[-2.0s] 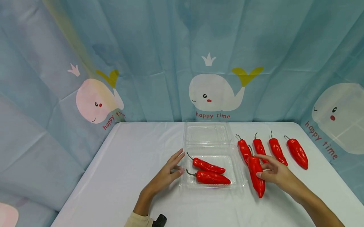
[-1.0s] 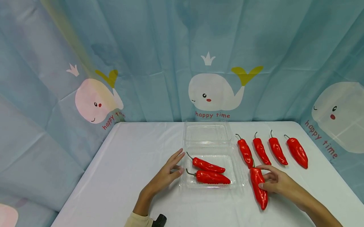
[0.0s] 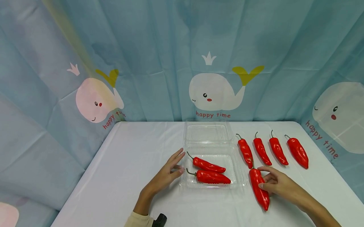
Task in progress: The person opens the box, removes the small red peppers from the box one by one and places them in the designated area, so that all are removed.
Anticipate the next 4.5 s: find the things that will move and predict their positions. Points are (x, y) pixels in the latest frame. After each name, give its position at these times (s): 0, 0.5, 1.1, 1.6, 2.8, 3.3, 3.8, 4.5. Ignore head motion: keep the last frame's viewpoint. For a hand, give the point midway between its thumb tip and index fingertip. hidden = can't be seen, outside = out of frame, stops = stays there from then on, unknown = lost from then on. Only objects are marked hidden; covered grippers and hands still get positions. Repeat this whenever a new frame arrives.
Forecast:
right hand: (256, 178) (258, 175) (259, 165) (249, 160) (222, 159) (212, 162) (206, 163) (201, 165)

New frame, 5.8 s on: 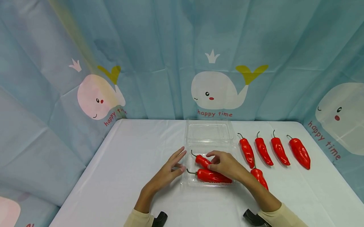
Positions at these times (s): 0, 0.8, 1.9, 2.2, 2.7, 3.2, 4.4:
red pepper: (208, 164) (211, 162) (226, 158) (232, 157) (245, 157) (255, 161) (273, 177)
right hand: (204, 165) (207, 161) (223, 153) (230, 152) (242, 153) (254, 157) (273, 170)

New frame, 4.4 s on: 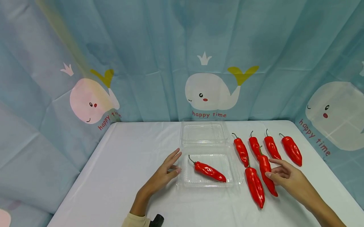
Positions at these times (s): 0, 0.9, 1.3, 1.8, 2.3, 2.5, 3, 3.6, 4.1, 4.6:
red pepper: (267, 175) (272, 184) (274, 187) (275, 188) (269, 188) (265, 187) stops
right hand: (266, 168) (272, 178) (274, 181) (274, 182) (271, 181) (271, 181) (270, 177) (266, 167) (252, 163) (238, 160)

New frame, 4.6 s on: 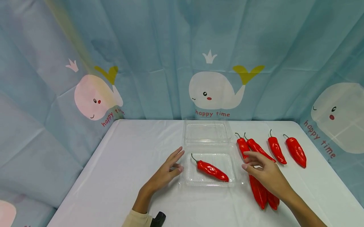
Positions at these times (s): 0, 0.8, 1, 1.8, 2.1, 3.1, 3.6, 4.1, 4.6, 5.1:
red pepper: (213, 171) (213, 171) (213, 171) (211, 170) (211, 170) (210, 171) (209, 171) (211, 168) (217, 161) (231, 161)
right hand: (241, 160) (220, 162) (215, 163) (206, 167) (205, 169) (206, 169) (205, 172) (206, 166) (213, 158) (228, 156)

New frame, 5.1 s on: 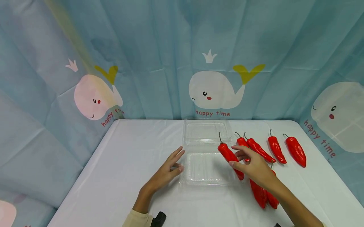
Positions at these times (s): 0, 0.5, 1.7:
red pepper: (231, 160) (247, 158) (282, 171)
right hand: (228, 156) (247, 157) (282, 166)

